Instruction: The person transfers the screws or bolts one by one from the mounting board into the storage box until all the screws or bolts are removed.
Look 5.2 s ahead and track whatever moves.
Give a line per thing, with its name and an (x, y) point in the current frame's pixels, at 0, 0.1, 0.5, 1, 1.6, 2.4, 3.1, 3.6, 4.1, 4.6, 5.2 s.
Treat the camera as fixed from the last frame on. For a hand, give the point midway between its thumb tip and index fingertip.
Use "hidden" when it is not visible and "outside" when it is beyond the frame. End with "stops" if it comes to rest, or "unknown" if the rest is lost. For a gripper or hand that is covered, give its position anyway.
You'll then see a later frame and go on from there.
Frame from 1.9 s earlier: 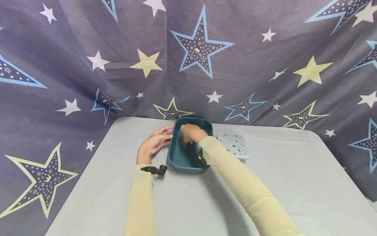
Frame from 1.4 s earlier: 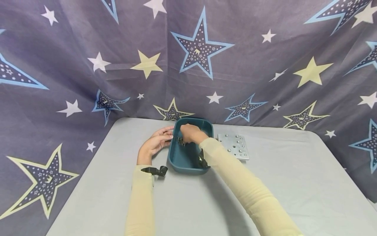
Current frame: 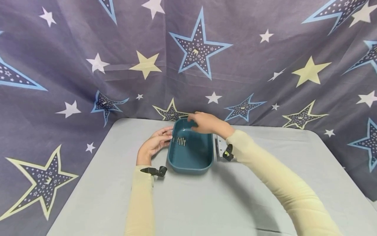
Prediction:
right hand: (185, 126) (188, 125) (211, 127) (231, 140) (240, 149) (239, 151) stops

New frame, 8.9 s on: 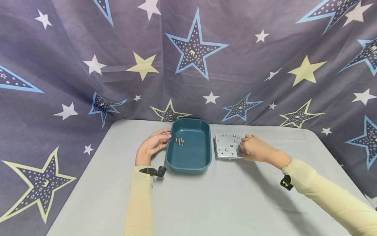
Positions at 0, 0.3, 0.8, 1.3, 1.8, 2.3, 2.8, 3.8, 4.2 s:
small metal screw: (243, 153) (243, 153) (243, 152) (233, 142) (216, 134) (205, 133) (198, 133) (185, 136) (184, 138)
right hand: (240, 154) (240, 153) (239, 151) (230, 140) (212, 131) (202, 130) (196, 130) (180, 132) (178, 132)

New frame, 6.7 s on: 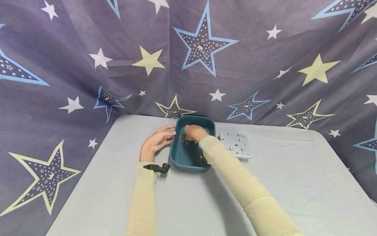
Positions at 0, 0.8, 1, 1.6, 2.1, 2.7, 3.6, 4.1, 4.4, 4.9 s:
right hand: (184, 138) (184, 138) (184, 138) (183, 138) (190, 130) (216, 130) (241, 139) stops

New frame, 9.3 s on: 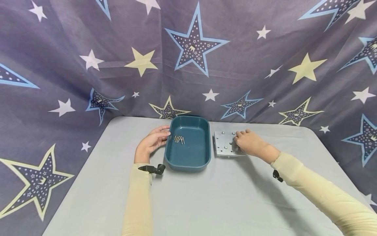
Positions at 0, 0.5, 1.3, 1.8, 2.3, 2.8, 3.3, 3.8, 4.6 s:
silver metal bolt: (238, 142) (238, 141) (238, 141) (237, 140) (237, 141) (237, 140) (238, 140) (237, 138) (227, 131)
right hand: (235, 143) (235, 143) (236, 142) (233, 141) (233, 142) (233, 142) (233, 141) (233, 139) (226, 127)

